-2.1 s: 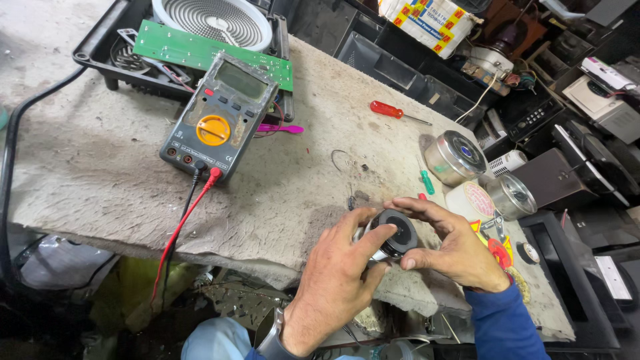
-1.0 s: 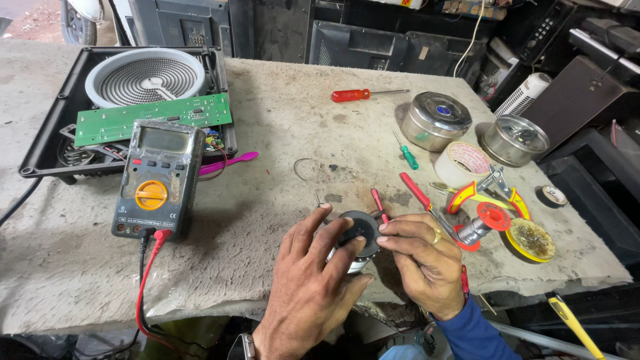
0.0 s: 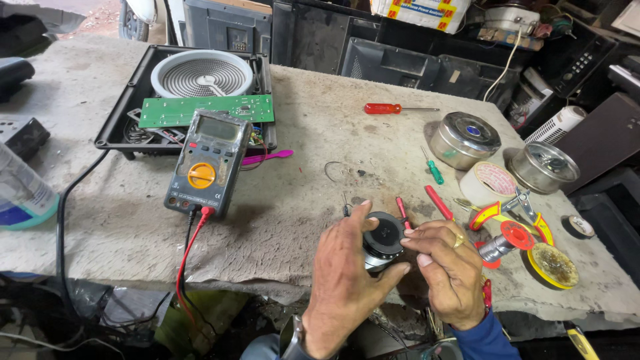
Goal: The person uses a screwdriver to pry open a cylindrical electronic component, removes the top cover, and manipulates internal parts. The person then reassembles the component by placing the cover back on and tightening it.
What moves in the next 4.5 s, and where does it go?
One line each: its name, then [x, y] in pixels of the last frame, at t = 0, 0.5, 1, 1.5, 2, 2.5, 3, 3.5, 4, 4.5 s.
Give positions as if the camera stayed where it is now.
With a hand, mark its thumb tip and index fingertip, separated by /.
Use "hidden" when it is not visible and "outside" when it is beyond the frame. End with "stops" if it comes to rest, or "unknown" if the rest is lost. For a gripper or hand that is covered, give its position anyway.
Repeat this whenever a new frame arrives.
slim pinkish-red screwdriver: [404, 214] [404, 214] [404, 214] [404, 214] [404, 214] [404, 214] [404, 214] [404, 214] [409, 203] [418, 216]
left hand: [402, 271]/[365, 203] [393, 266]/[373, 203] [393, 271]/[376, 208] [403, 285]/[394, 243] [398, 275]/[389, 246] [401, 267]/[392, 244] [399, 267]/[391, 244] [398, 265]/[392, 244] stops
right hand: [422, 257]/[410, 241] [412, 247]/[399, 227] [412, 254]/[398, 235] [389, 176]/[387, 171] [347, 166]/[351, 165] [417, 233]/[418, 226] [415, 240]/[418, 227] [424, 255]/[417, 231] [401, 220]/[409, 189] [439, 191]/[446, 180]

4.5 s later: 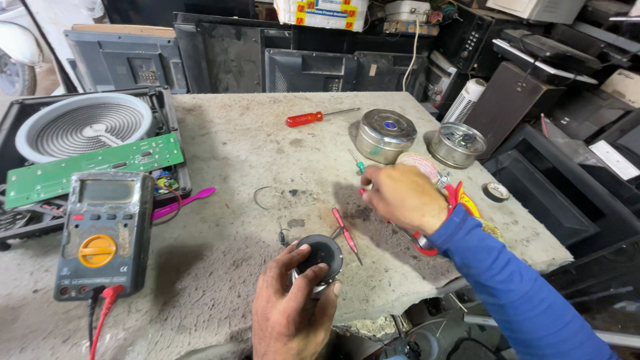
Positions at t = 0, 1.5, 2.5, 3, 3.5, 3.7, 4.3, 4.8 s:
black and silver cylindrical speaker: [318, 262] [317, 262] [318, 266] [326, 228] [318, 262] [321, 265] [321, 260] [319, 266]
green-handled screwdriver: [360, 165] [360, 165] [360, 165] [360, 165] [360, 165] [366, 170] [396, 171] [381, 227]
slim pinkish-red screwdriver: [346, 234] [367, 227] [354, 325] hidden hidden hidden hidden hidden
left hand: [334, 289]/[323, 269] [337, 288]/[324, 267] [337, 291]/[326, 269] [348, 256]/[329, 240] [336, 287]/[322, 270] [340, 289]/[325, 271] [340, 286]/[327, 266] [341, 290]/[327, 272]
right hand: [366, 198]/[370, 186] [356, 247]/[372, 189] [361, 259]/[342, 240] outside [399, 270]/[398, 262] [373, 164]/[373, 158] [390, 186]/[388, 169] [388, 234]/[389, 200]

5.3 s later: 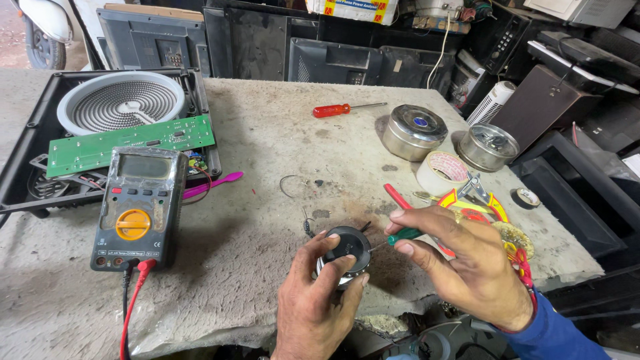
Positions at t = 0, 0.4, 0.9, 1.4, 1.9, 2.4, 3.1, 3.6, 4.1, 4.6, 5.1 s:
green-handled screwdriver: [398, 237] [394, 228] [387, 205] [398, 220] [408, 211] [396, 213] [392, 214] [394, 222] [395, 212] [390, 212] [430, 167]
right hand: [401, 250]/[399, 212] [385, 247]/[377, 199] [386, 208]/[373, 183] [390, 235]/[382, 192] [385, 225]/[390, 180] [396, 226]/[384, 177] [390, 232]/[387, 185] [390, 222]/[385, 183] [384, 229]/[388, 177] [395, 229]/[377, 183] [428, 174]/[431, 130]

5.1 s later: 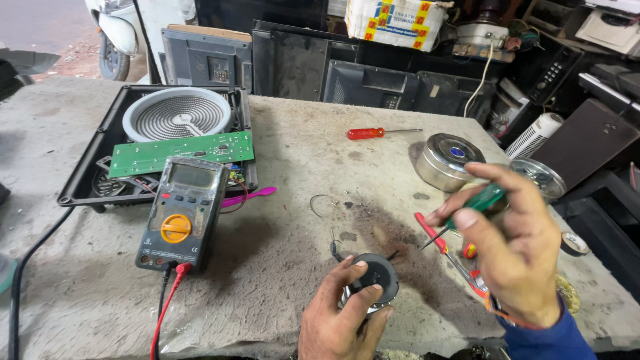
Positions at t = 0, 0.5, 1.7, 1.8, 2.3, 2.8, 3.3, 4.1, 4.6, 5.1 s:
black and silver cylindrical speaker: [370, 283] [366, 282] [355, 284] [353, 285] [358, 283] [368, 282] stops
green-handled screwdriver: [468, 212] [344, 193] [380, 274] [380, 273] [386, 252] [419, 254] [406, 259] [387, 267] [394, 267] [385, 271]
left hand: [390, 315]/[376, 291] [382, 303]/[341, 257] [381, 307]/[324, 243] [380, 307]/[325, 243] [380, 304]/[326, 242] [385, 308]/[368, 281] stops
right hand: [464, 214]/[469, 171] [335, 200]/[339, 197] [365, 293]/[372, 286] [362, 291]/[369, 288] [367, 286]/[365, 266] [430, 248]/[439, 220] [414, 252]/[421, 230] [382, 276]/[387, 230] [380, 275]/[387, 230] [390, 280]/[384, 228]

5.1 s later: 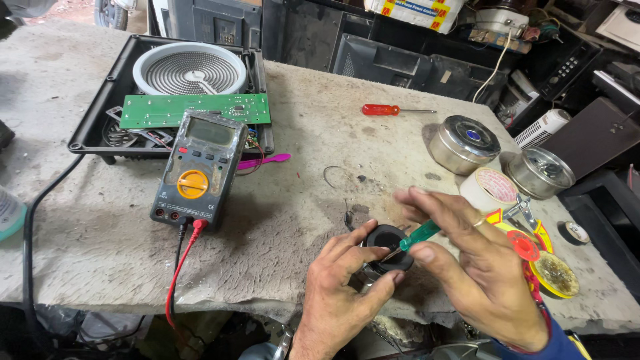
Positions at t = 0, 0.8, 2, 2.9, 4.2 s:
green-handled screwdriver: [414, 238] [408, 236] [431, 233] [412, 240] [385, 173]
right hand: [417, 247]/[417, 196] [412, 245]/[405, 196] [412, 247]/[414, 189] [416, 253]/[405, 211] [378, 179]/[378, 178]

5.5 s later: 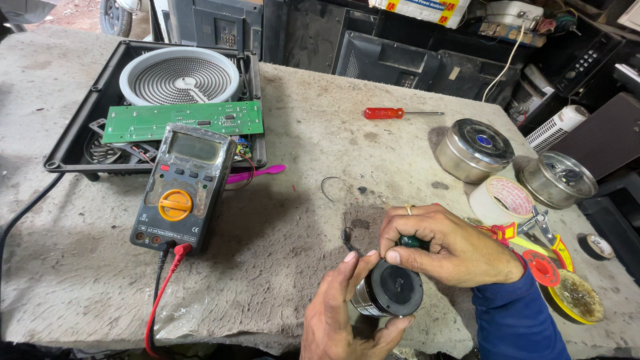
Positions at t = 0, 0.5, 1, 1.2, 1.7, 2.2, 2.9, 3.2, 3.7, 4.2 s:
green-handled screwdriver: [411, 242] [409, 238] [409, 243] [408, 239] [407, 239] [404, 220] [421, 214] stops
left hand: [408, 318]/[349, 256] [408, 317]/[350, 253] [407, 317]/[347, 254] [408, 320]/[350, 253] [406, 317]/[350, 249] [404, 320]/[337, 238] [403, 318]/[338, 233] stops
right hand: [387, 261]/[391, 257] [384, 256]/[388, 255] [383, 258]/[388, 255] [383, 253]/[388, 253] [382, 256]/[383, 253] [391, 244]/[375, 220] [430, 205]/[435, 188] [427, 212]/[435, 193] stops

